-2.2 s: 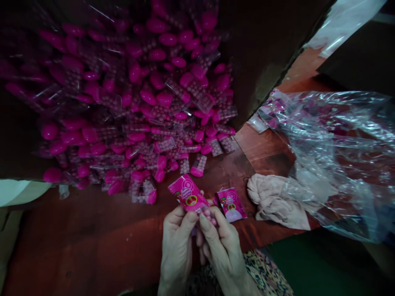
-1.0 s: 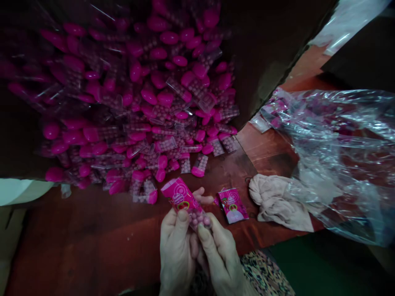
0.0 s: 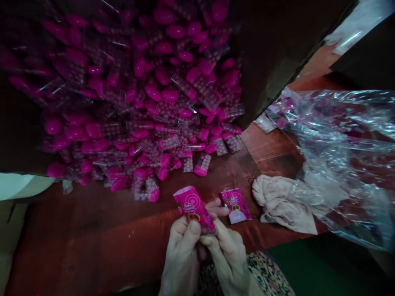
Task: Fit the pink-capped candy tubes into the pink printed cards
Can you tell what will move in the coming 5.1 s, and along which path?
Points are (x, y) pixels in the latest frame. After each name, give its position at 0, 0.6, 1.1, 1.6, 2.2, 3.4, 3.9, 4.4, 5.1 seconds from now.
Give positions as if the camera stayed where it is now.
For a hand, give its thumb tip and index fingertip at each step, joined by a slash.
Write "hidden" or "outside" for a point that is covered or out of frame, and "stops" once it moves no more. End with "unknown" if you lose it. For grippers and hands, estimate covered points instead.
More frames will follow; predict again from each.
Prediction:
pink printed card sleeve: (194, 209) (195, 210) (195, 220) (201, 227) (172, 215) (99, 288) outside hidden hidden
pink-capped candy tube: (198, 215) (198, 214) (196, 223) (200, 224) (172, 215) (99, 288) outside hidden hidden
left hand: (196, 215)/(212, 213) (200, 220)/(214, 214) (196, 235)/(210, 224) (200, 242)/(213, 231) (172, 216)/(161, 199) (86, 287)/(77, 280) outside/(77, 285) unknown
right hand: (202, 230)/(191, 214) (204, 230)/(194, 242) (205, 244)/(188, 242) (208, 249)/(194, 254) (195, 242)/(185, 229) (184, 259)/(180, 264) (189, 258)/(183, 256) (195, 228)/(190, 228) (195, 224)/(191, 220)

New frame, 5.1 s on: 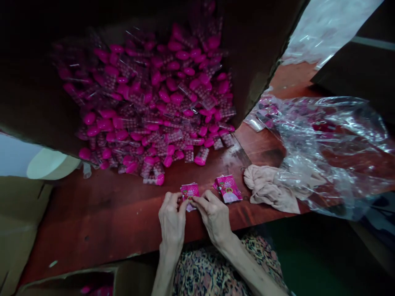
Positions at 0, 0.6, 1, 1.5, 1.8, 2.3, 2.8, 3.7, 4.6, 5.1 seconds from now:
pink printed card sleeve: (190, 196) (185, 193) (185, 192) (175, 193) (171, 190) (167, 185) (166, 180) (172, 178) (173, 176) (170, 175)
pink-capped candy tube: (202, 156) (202, 156) (202, 156) (202, 156) (202, 156) (202, 161) (190, 182) (188, 184) (186, 184) (185, 186)
left hand: (186, 199)/(186, 197) (186, 188)/(186, 186) (186, 189)/(182, 187) (177, 191)/(175, 191) (169, 186)/(166, 185) (162, 183)/(159, 180) (162, 176)/(163, 174) (172, 174)/(170, 174) (178, 179)/(184, 176) (175, 176)/(180, 175)
right hand: (194, 199)/(191, 199) (192, 198)/(191, 190) (187, 196)/(189, 211) (184, 198)/(183, 208) (197, 175)/(190, 169) (205, 162)/(202, 155) (184, 187)/(193, 184) (188, 183)/(185, 181) (188, 187)/(182, 177) (187, 187)/(190, 171)

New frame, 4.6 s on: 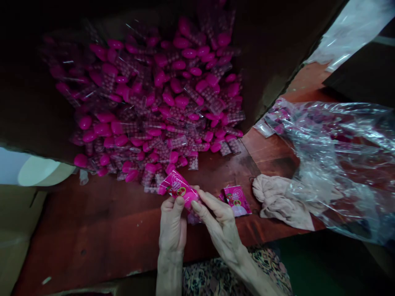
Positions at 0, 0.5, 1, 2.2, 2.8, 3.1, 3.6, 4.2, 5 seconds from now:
pink printed card sleeve: (177, 187) (174, 186) (176, 188) (178, 193) (173, 197) (171, 194) (173, 195) (173, 193) (167, 197)
pink-capped candy tube: (192, 199) (190, 201) (192, 201) (192, 204) (186, 209) (184, 209) (185, 208) (185, 207) (179, 209)
left hand: (184, 195)/(190, 189) (180, 190)/(185, 188) (183, 196)/(188, 194) (184, 204)/(187, 200) (183, 202)/(189, 200) (175, 200)/(183, 196) (175, 201)/(183, 197) (170, 198)/(178, 193) (164, 206)/(175, 195)
right hand: (195, 203)/(188, 191) (194, 204)/(196, 183) (195, 207)/(194, 214) (194, 209)/(191, 219) (190, 216)/(183, 207) (189, 213)/(182, 215) (189, 213)/(183, 220) (192, 209)/(186, 220) (183, 215)/(181, 223)

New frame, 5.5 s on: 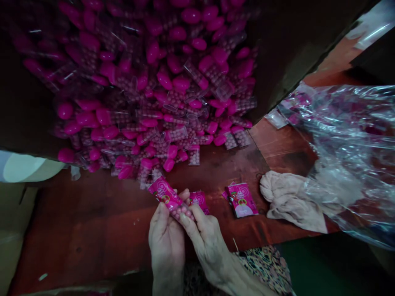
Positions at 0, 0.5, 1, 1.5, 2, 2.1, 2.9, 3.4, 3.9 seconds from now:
pink printed card sleeve: (165, 195) (173, 196) (166, 207) (163, 209) (168, 206) (168, 203) (169, 201) (172, 199) (181, 209)
pink-capped candy tube: (178, 209) (183, 214) (178, 224) (176, 224) (180, 221) (180, 219) (181, 217) (184, 218) (188, 215)
left hand: (167, 201)/(174, 193) (169, 209)/(180, 193) (159, 222)/(173, 206) (153, 219)/(172, 202) (167, 219)/(181, 209) (165, 215)/(178, 206) (160, 214)/(180, 201) (174, 205)/(185, 202) (184, 216)/(195, 212)
right hand: (184, 213)/(181, 223) (192, 213)/(181, 219) (186, 225)/(171, 214) (181, 228)/(177, 233) (189, 227)/(179, 224) (186, 221)/(179, 226) (187, 229)/(181, 219) (182, 234)/(183, 237) (189, 226)/(184, 231)

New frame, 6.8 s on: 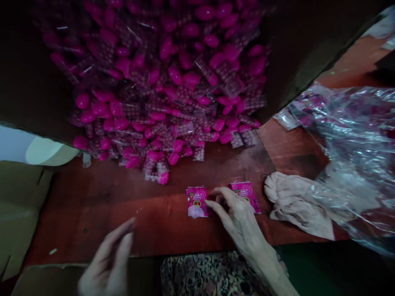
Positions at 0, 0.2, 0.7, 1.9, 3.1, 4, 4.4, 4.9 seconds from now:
pink printed card sleeve: (197, 201) (197, 201) (196, 202) (184, 182) (175, 180) (145, 189) (144, 150) (155, 163)
pink-capped candy tube: (185, 128) (185, 128) (185, 128) (185, 128) (185, 128) (185, 128) (181, 138) (183, 156)
left hand: (142, 230)/(140, 221) (176, 210)/(176, 204) (187, 205)/(190, 201) (181, 182)/(181, 178) (181, 179)/(181, 176) (143, 179)/(142, 174) (148, 150)/(145, 150) (155, 162)/(152, 160)
right hand: (209, 199)/(209, 198) (201, 203)/(202, 201) (201, 199)/(197, 199) (188, 186)/(188, 196) (192, 184)/(184, 192) (176, 161)/(181, 156) (183, 142)/(181, 137) (187, 157)/(184, 158)

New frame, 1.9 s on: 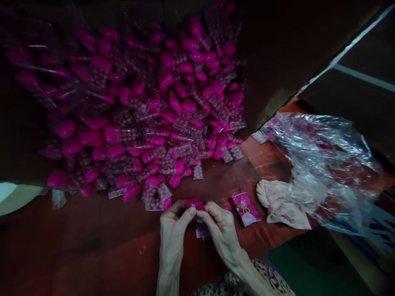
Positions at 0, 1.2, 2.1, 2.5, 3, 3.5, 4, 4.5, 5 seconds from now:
pink printed card sleeve: (195, 206) (196, 210) (159, 225) (149, 179) (163, 191) (172, 204) (173, 202) (192, 205) (205, 200)
pink-capped candy tube: (183, 150) (183, 150) (183, 150) (181, 159) (185, 177) (214, 213) (220, 224) (211, 209) (209, 207)
left hand: (193, 208)/(190, 203) (204, 208)/(198, 204) (153, 213)/(150, 208) (154, 177)/(148, 177) (163, 191)/(157, 187) (162, 196)/(164, 196) (160, 198)/(162, 197) (182, 195)/(186, 191) (207, 198)/(199, 193)
right hand: (198, 209)/(199, 221) (211, 210)/(202, 219) (179, 183)/(182, 177) (190, 166)/(187, 160) (195, 180)/(191, 180) (233, 220)/(216, 200) (226, 229)/(218, 216) (219, 213)/(211, 196) (216, 209)/(214, 185)

